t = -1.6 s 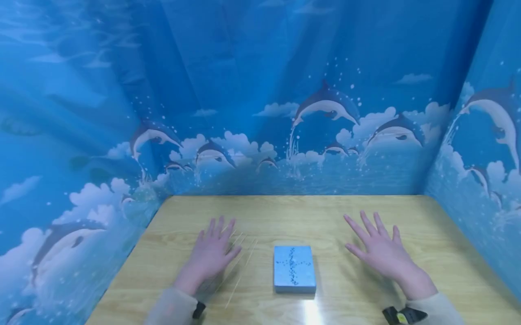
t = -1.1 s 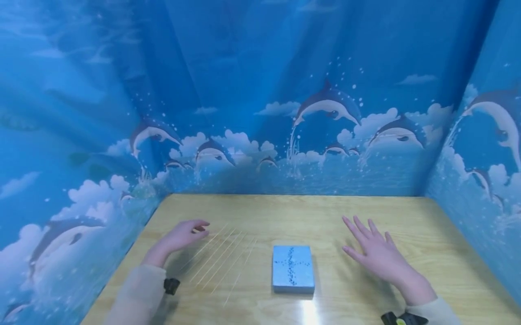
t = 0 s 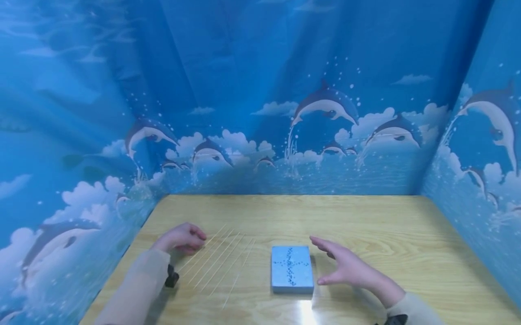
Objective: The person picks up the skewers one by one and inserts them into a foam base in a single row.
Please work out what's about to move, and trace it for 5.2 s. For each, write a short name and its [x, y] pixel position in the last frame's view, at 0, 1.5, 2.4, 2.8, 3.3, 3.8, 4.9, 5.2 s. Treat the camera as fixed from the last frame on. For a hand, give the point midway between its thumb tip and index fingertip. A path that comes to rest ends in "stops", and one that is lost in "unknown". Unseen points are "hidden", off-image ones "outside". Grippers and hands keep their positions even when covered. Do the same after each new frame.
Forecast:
thin wooden skewer: [202, 249] [201, 246] [224, 219] [246, 209] [272, 221] [293, 229] [310, 238] [310, 237]
left hand: [203, 243] [202, 245] [225, 219] [246, 217] [272, 224] [295, 233] [312, 240] [311, 240]
right hand: [314, 260] [308, 268] stops

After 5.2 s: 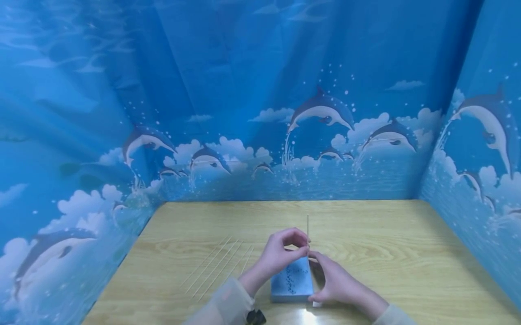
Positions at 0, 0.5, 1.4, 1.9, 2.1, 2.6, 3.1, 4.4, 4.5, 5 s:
left hand: [309, 245] [308, 246] [310, 249] [310, 251] [310, 250] [301, 242] [268, 226] [210, 239] [210, 241] [209, 245]

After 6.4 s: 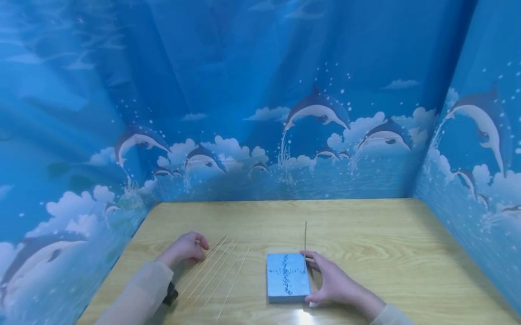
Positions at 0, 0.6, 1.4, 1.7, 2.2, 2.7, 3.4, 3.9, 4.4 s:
thin wooden skewer: [202, 263] [200, 261] [214, 245] [229, 238] [243, 234] [265, 233] [294, 241] [298, 244] [300, 244]
left hand: [204, 255] [205, 253] [217, 236] [231, 232] [242, 228] [265, 230] [294, 240] [299, 242] [301, 242]

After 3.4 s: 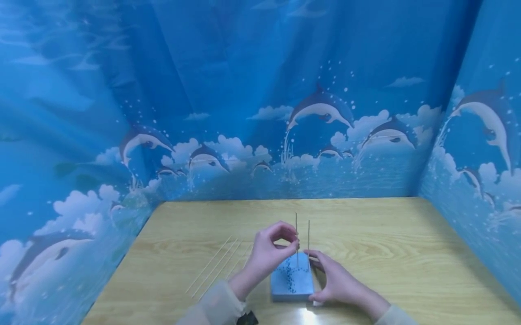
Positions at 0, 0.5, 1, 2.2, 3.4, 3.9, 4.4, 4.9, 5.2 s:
left hand: [298, 239] [302, 241] [304, 241] [305, 245] [305, 245] [304, 245] [301, 244] [269, 233] [260, 231]

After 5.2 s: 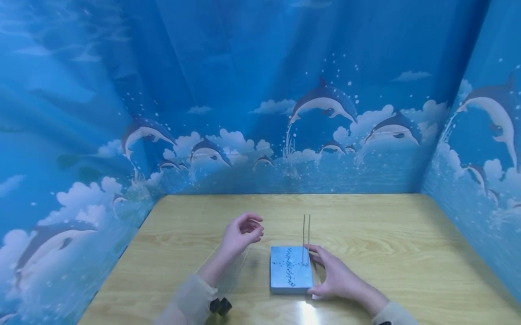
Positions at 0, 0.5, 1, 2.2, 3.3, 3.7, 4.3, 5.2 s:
thin wooden skewer: [209, 257] [209, 257] [209, 257] [209, 257] [208, 256] [207, 256] [209, 245] [233, 224]
left hand: [261, 225] [234, 228] [218, 234] [214, 247] [214, 252] [213, 249] [213, 240] [237, 219]

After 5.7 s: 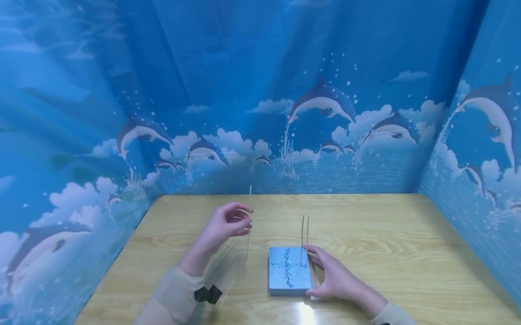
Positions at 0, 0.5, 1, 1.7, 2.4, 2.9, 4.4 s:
thin wooden skewer: [249, 223] [275, 226] [289, 234] [294, 239] stops
left hand: [250, 217] [276, 223] [290, 232] [296, 236] [297, 239] stops

